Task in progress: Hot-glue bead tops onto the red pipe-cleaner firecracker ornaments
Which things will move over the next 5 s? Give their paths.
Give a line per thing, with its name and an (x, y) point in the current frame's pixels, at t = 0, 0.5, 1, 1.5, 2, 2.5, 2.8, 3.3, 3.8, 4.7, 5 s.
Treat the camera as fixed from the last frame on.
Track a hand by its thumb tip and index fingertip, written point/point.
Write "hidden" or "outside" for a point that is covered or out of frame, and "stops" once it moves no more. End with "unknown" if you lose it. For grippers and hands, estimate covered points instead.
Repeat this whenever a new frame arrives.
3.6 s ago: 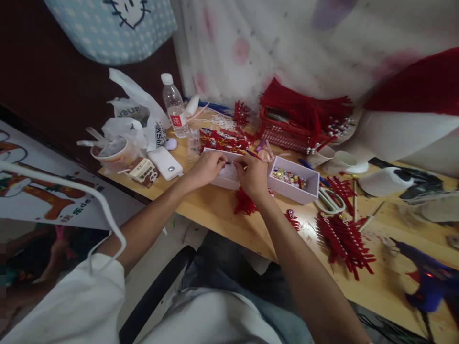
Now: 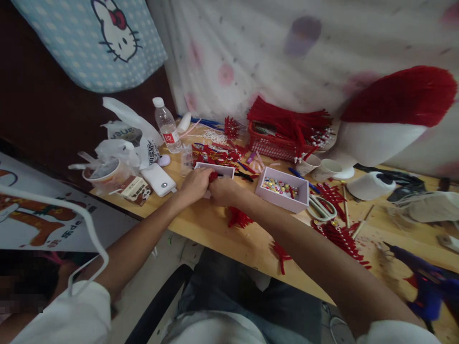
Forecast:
left hand: (209, 178)/(219, 175) (211, 180)/(218, 177) (211, 176)/(220, 175) (209, 174)/(220, 170) (209, 173)/(219, 169) (204, 160)/(210, 156) (204, 159)/(216, 161) (218, 161)/(231, 163) unknown
right hand: (214, 196)/(213, 193) (211, 194)/(213, 192) (206, 190)/(213, 190) (202, 190)/(210, 188) (205, 186)/(210, 185) (204, 175)/(208, 180) (199, 155)/(203, 166) (194, 163)/(199, 173) (204, 161)/(203, 174) (236, 163)/(230, 163) (222, 166)/(217, 163)

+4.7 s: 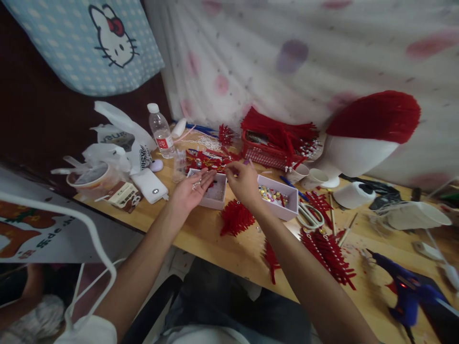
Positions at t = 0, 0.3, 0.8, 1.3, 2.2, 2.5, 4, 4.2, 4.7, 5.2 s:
handful of small silver beads: (196, 184) (201, 184) (197, 184) (177, 193) (188, 194) (187, 193) (185, 186) (187, 192) (235, 256) (248, 267)
left hand: (202, 177)/(206, 167) (206, 173)/(210, 168) (199, 174)/(202, 168) (179, 181)/(184, 170) (191, 183)/(195, 176) (190, 181)/(194, 174) (187, 175)/(192, 166) (186, 176)/(189, 172) (237, 228)/(243, 236) (252, 242)/(258, 247)
right hand: (228, 171)/(223, 171) (215, 173)/(210, 170) (204, 173)/(201, 175) (199, 174)/(199, 176) (215, 207)/(213, 204) (208, 199)/(212, 203) (215, 182)/(210, 185) (234, 184)/(228, 185) (270, 274)/(276, 285) (277, 277)/(275, 286)

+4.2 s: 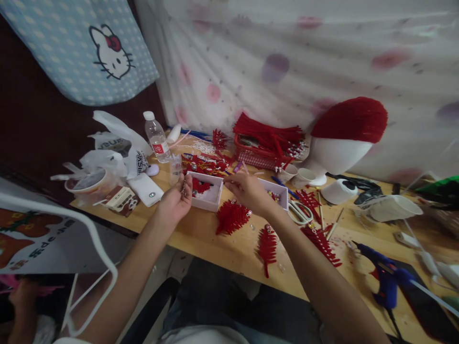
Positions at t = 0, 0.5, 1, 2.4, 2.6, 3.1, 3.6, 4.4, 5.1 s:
blue hot glue gun: (385, 269) (385, 269) (385, 269) (385, 269) (385, 269) (391, 273) (360, 270) (303, 264) (301, 263)
handful of small silver beads: (183, 194) (229, 252) (242, 262) hidden hidden hidden hidden hidden hidden
left hand: (181, 178)/(185, 174) (231, 226)/(236, 232) (246, 239)/(251, 242) (249, 234)/(244, 237) (250, 227)/(248, 234) (262, 233)/(252, 237) (265, 254)/(265, 257) (266, 257)/(265, 257) (265, 258)/(265, 258)
right hand: (227, 184)/(221, 186) (263, 268)/(269, 278) (269, 270)/(268, 279) (330, 270)/(320, 262) (377, 313)/(375, 309) (383, 278)/(400, 286) unknown

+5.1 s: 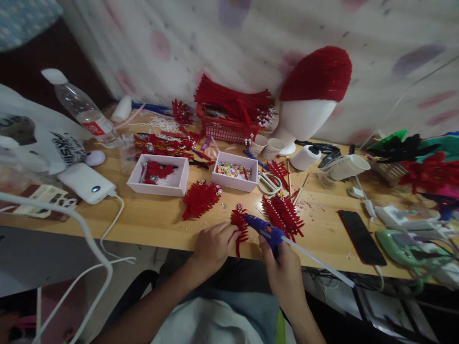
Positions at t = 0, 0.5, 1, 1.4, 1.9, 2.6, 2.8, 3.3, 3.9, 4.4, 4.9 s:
blue hot glue gun: (268, 232) (272, 233) (269, 231) (268, 230) (268, 231) (277, 237) (333, 251) (341, 223) stops
left hand: (237, 233)/(238, 232) (240, 233)/(240, 235) (241, 236)/(239, 239) (241, 236)/(240, 238) (241, 236)/(239, 238) (241, 236)/(240, 238) (240, 235)/(241, 236) (243, 229)/(237, 232) (239, 227)/(231, 235) (250, 240)/(244, 253) (247, 229)/(246, 246)
right hand: (262, 237)/(260, 239) (264, 237)/(263, 244) (263, 234)/(262, 242) (262, 233)/(262, 242) (262, 235)/(262, 245) (268, 242)/(265, 245) (319, 252)/(313, 250) (333, 223)/(329, 230) (363, 272)/(369, 271) (251, 251)/(245, 245) (252, 238)/(244, 235)

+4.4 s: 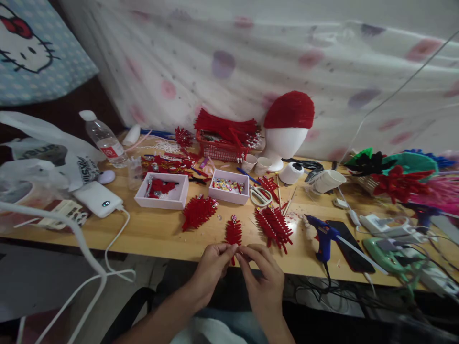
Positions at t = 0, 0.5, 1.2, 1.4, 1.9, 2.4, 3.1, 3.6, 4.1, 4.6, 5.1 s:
blue hot glue gun: (323, 233) (323, 233) (323, 233) (323, 233) (323, 233) (323, 233) (323, 233) (323, 233) (323, 233) (326, 232) (306, 244)
left hand: (240, 243)/(236, 257) (238, 234)/(239, 252) (233, 246)/(235, 239) stops
right hand: (242, 253)/(236, 248) (242, 243)/(236, 241) (239, 223)/(235, 224) (237, 224)/(233, 224) (237, 223)/(233, 224) (242, 236)/(234, 225) (242, 236)/(233, 224) (244, 235)/(234, 220) (337, 279)/(354, 286) (318, 237)/(320, 243) (299, 256)/(299, 251)

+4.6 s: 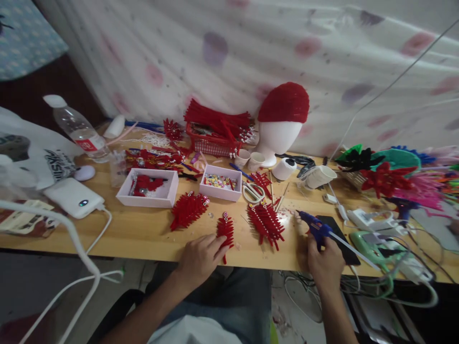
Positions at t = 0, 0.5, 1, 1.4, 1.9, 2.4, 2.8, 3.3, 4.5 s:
blue hot glue gun: (318, 228) (296, 241) (250, 237) (250, 237) (249, 237) (250, 238) (249, 238) (249, 239) (325, 230)
left hand: (226, 246)/(226, 240) (227, 247)/(226, 240) (227, 246)/(225, 241) (227, 246)/(225, 241) (227, 246)/(225, 242) (227, 247)/(225, 242) (227, 246)/(225, 241) (227, 246)/(225, 241) (209, 241)/(218, 243)
right hand: (309, 233)/(311, 239) (292, 255)/(291, 249) (248, 248)/(249, 245) (249, 248)/(249, 247) (248, 248)/(248, 247) (248, 248)/(249, 248) (248, 248)/(249, 248) (248, 250)/(250, 249) (314, 233)/(320, 231)

